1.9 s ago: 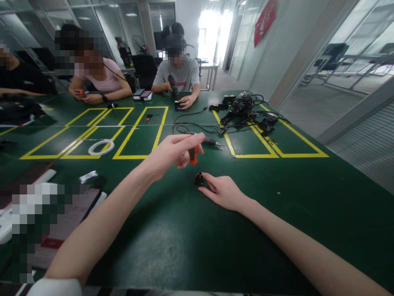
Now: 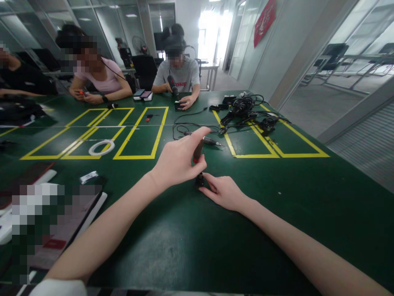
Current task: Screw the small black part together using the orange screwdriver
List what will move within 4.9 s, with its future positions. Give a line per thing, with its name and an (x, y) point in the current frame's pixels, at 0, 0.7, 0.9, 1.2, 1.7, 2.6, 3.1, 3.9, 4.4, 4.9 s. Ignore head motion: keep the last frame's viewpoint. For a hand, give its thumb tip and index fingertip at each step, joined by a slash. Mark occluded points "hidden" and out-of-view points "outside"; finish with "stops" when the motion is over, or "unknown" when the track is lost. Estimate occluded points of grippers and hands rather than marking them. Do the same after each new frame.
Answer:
left hand: (200, 157)/(209, 132) (205, 154)/(223, 131) (205, 158)/(224, 134) (203, 154)/(227, 136) (201, 154)/(230, 134) (208, 156)/(214, 137) (211, 157)/(213, 139) (205, 157)/(214, 140) (204, 159)/(216, 141) (205, 160)/(212, 142)

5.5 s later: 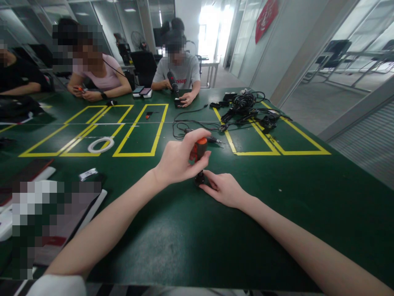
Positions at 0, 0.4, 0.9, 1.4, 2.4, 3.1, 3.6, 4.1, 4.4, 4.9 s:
left hand: (207, 154)/(210, 136) (203, 155)/(212, 135) (203, 156)/(212, 137) (205, 156)/(211, 138) (203, 155)/(208, 133) (205, 156)/(211, 128) (206, 157)/(214, 130) (207, 157)/(218, 132) (203, 155)/(214, 139) (199, 146)/(213, 135)

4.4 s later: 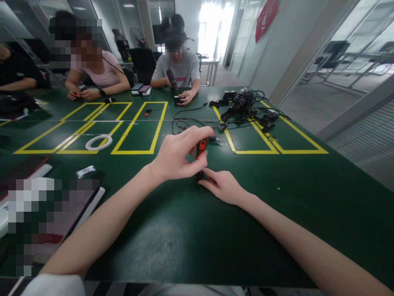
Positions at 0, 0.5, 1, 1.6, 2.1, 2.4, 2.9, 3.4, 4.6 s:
orange and black screwdriver: (201, 150) (199, 145) (196, 151) (197, 152) (197, 149) (200, 152) (202, 149) (209, 147) (224, 161)
left hand: (203, 153)/(214, 136) (199, 143)/(213, 132) (213, 135)/(203, 141) (215, 138)/(204, 144) (209, 128)/(211, 146) (216, 146)/(205, 146) (222, 158)/(189, 147) (189, 183)/(199, 168) (206, 192)/(207, 175)
right hand: (198, 182)/(197, 177) (199, 182)/(196, 177) (199, 180)/(196, 176) (203, 179)/(196, 173) (198, 179)/(200, 175) (199, 180)/(196, 174) (193, 165)/(204, 164) (203, 157)/(194, 157) (211, 170)/(212, 175)

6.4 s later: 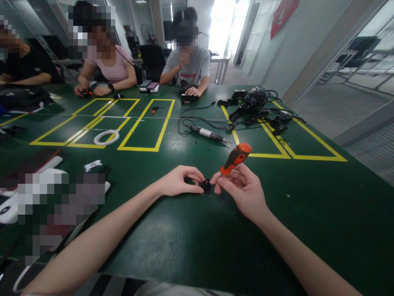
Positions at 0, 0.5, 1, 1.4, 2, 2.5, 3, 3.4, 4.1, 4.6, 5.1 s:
orange and black screwdriver: (231, 164) (233, 164) (229, 157) (230, 162) (230, 167) (233, 166) (235, 167) (228, 163) (229, 166) (231, 170) (237, 173)
left hand: (205, 194)/(205, 182) (204, 195)/(206, 181) (203, 194)/(210, 181) (207, 197)/(207, 184) (206, 198)/(207, 184) (208, 198)/(206, 188) (208, 195)/(204, 188) (209, 196)/(199, 189) stops
right hand: (218, 176)/(218, 176) (216, 176)/(218, 173) (220, 173)/(215, 168) (218, 175)/(218, 180) (213, 180)/(217, 181) (215, 178)/(217, 175) (213, 179)/(220, 183) (214, 176)/(214, 182) (216, 177)/(215, 183) stops

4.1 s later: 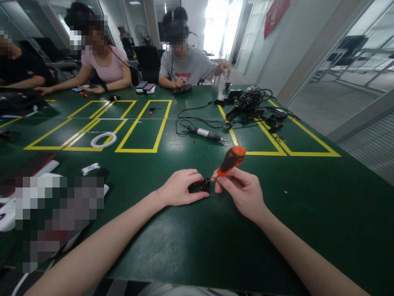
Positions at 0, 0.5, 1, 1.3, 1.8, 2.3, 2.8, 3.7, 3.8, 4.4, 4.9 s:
orange and black screwdriver: (227, 164) (230, 169) (235, 171) (229, 167) (227, 163) (229, 165) (230, 168) (230, 162) (237, 166) (228, 167) (228, 165)
left hand: (209, 195)/(200, 189) (209, 196)/(200, 189) (209, 196)/(199, 189) (209, 196)/(199, 189) (209, 196)/(201, 188) (207, 195)/(207, 181) stops

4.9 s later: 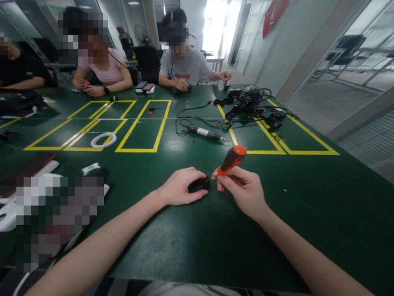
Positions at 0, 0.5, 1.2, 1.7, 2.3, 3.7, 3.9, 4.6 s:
right hand: (215, 176)/(216, 181) (216, 175)/(217, 180) (217, 177)/(215, 176) stops

